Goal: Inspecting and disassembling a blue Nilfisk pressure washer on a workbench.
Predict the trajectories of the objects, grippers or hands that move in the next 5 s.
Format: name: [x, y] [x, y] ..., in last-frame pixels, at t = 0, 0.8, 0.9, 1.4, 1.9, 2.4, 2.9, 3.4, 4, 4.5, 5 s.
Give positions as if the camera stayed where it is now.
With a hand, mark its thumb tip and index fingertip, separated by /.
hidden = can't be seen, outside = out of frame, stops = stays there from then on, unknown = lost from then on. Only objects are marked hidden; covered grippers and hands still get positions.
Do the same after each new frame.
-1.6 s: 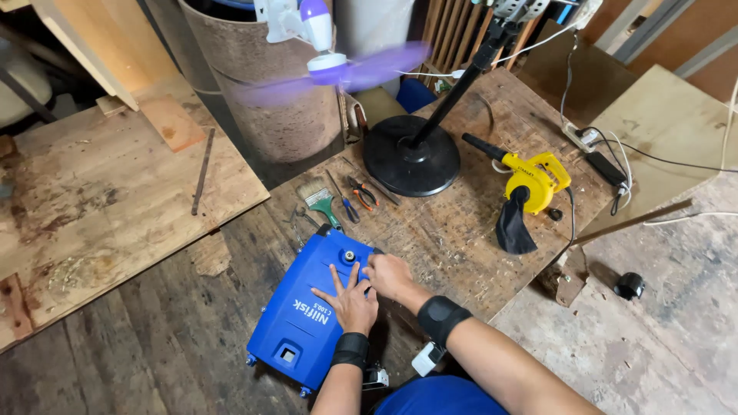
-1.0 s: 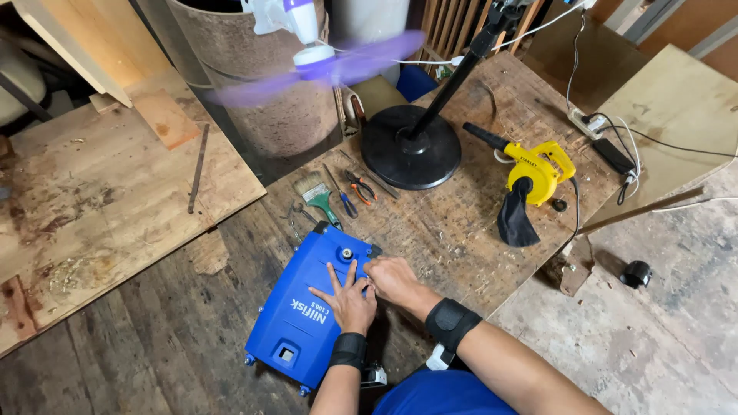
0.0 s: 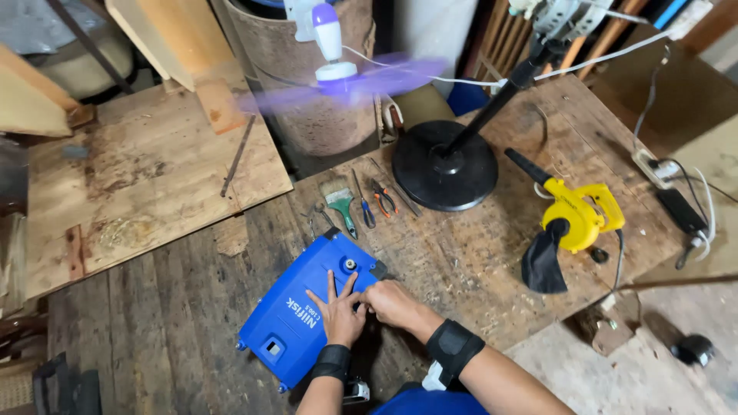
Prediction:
right hand: [375, 308]/[365, 305] [363, 302]/[361, 300] [368, 305]/[359, 302] [368, 304]/[356, 303] [364, 301]/[371, 297] [377, 306]/[367, 300] [375, 301]/[372, 297] [366, 310]/[369, 303] [351, 296]/[359, 297] [368, 304]/[364, 301] [369, 306]/[371, 300]

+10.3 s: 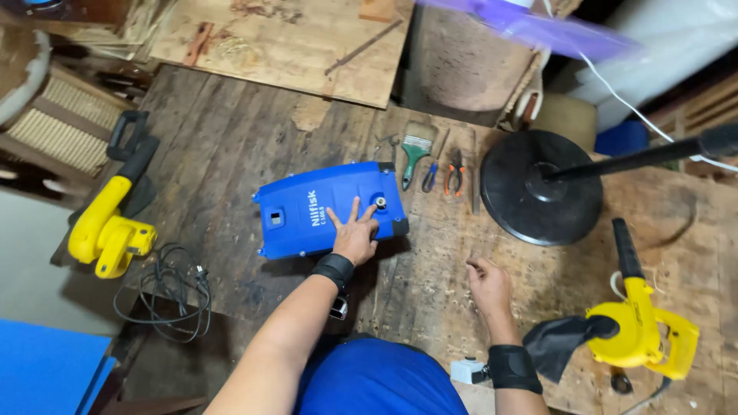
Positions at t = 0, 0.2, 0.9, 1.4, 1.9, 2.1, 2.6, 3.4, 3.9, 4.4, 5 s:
blue Nilfisk pressure washer: [327, 210] [329, 209] [333, 202] [319, 215] [311, 213] [314, 213] [316, 214] [311, 205] [318, 206] [316, 201] [322, 208]
small metal hex key: [472, 265] [494, 301] [477, 292] [459, 287] stops
left hand: [375, 247]/[372, 240] [371, 247]/[374, 238] [342, 260]/[346, 259] [340, 266]/[341, 269] [337, 260]/[338, 265] [341, 264]/[342, 267] [341, 264]/[342, 265] [341, 267]/[344, 253] [350, 268]/[354, 249] [351, 264]/[358, 246] [355, 264]/[363, 253]
right hand: [468, 266]/[469, 260] [490, 301]/[491, 296] [486, 293]/[484, 288] [467, 277]/[485, 274] [467, 254]/[474, 254] [453, 248]/[456, 245] [379, 255]/[379, 251] [370, 262]/[371, 258] [373, 264]/[377, 264] [381, 270]/[383, 257] [373, 271]/[391, 228]

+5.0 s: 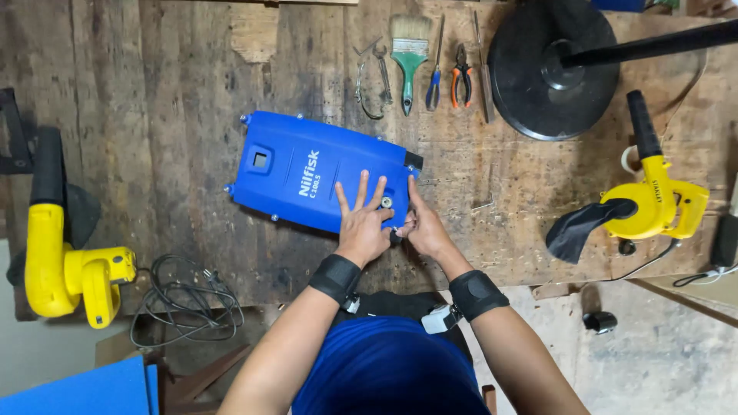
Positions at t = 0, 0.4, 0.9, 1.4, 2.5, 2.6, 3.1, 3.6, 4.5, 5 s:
blue Nilfisk pressure washer: [325, 176] [332, 180] [339, 184] [334, 189] [342, 189] [340, 189] [344, 178] [334, 177] [324, 176] [322, 176]
small metal hex key: [482, 206] [482, 206] [482, 206] [482, 206] [482, 206] [485, 212] [481, 253] outside outside outside
left hand: [387, 234]/[392, 219] [393, 232]/[399, 217] [396, 238]/[408, 219] [404, 247]/[408, 232] [403, 241]/[405, 225] [401, 241]/[404, 226] [406, 229]/[410, 212] [405, 217]/[403, 213] [401, 217]/[398, 212] [402, 218]/[396, 211]
right hand: [402, 231]/[412, 177] [407, 230]/[417, 177] [411, 235]/[423, 180] [413, 239]/[420, 193] [487, 209]/[485, 203] [486, 208]/[485, 201] [483, 226]/[485, 221] outside outside outside

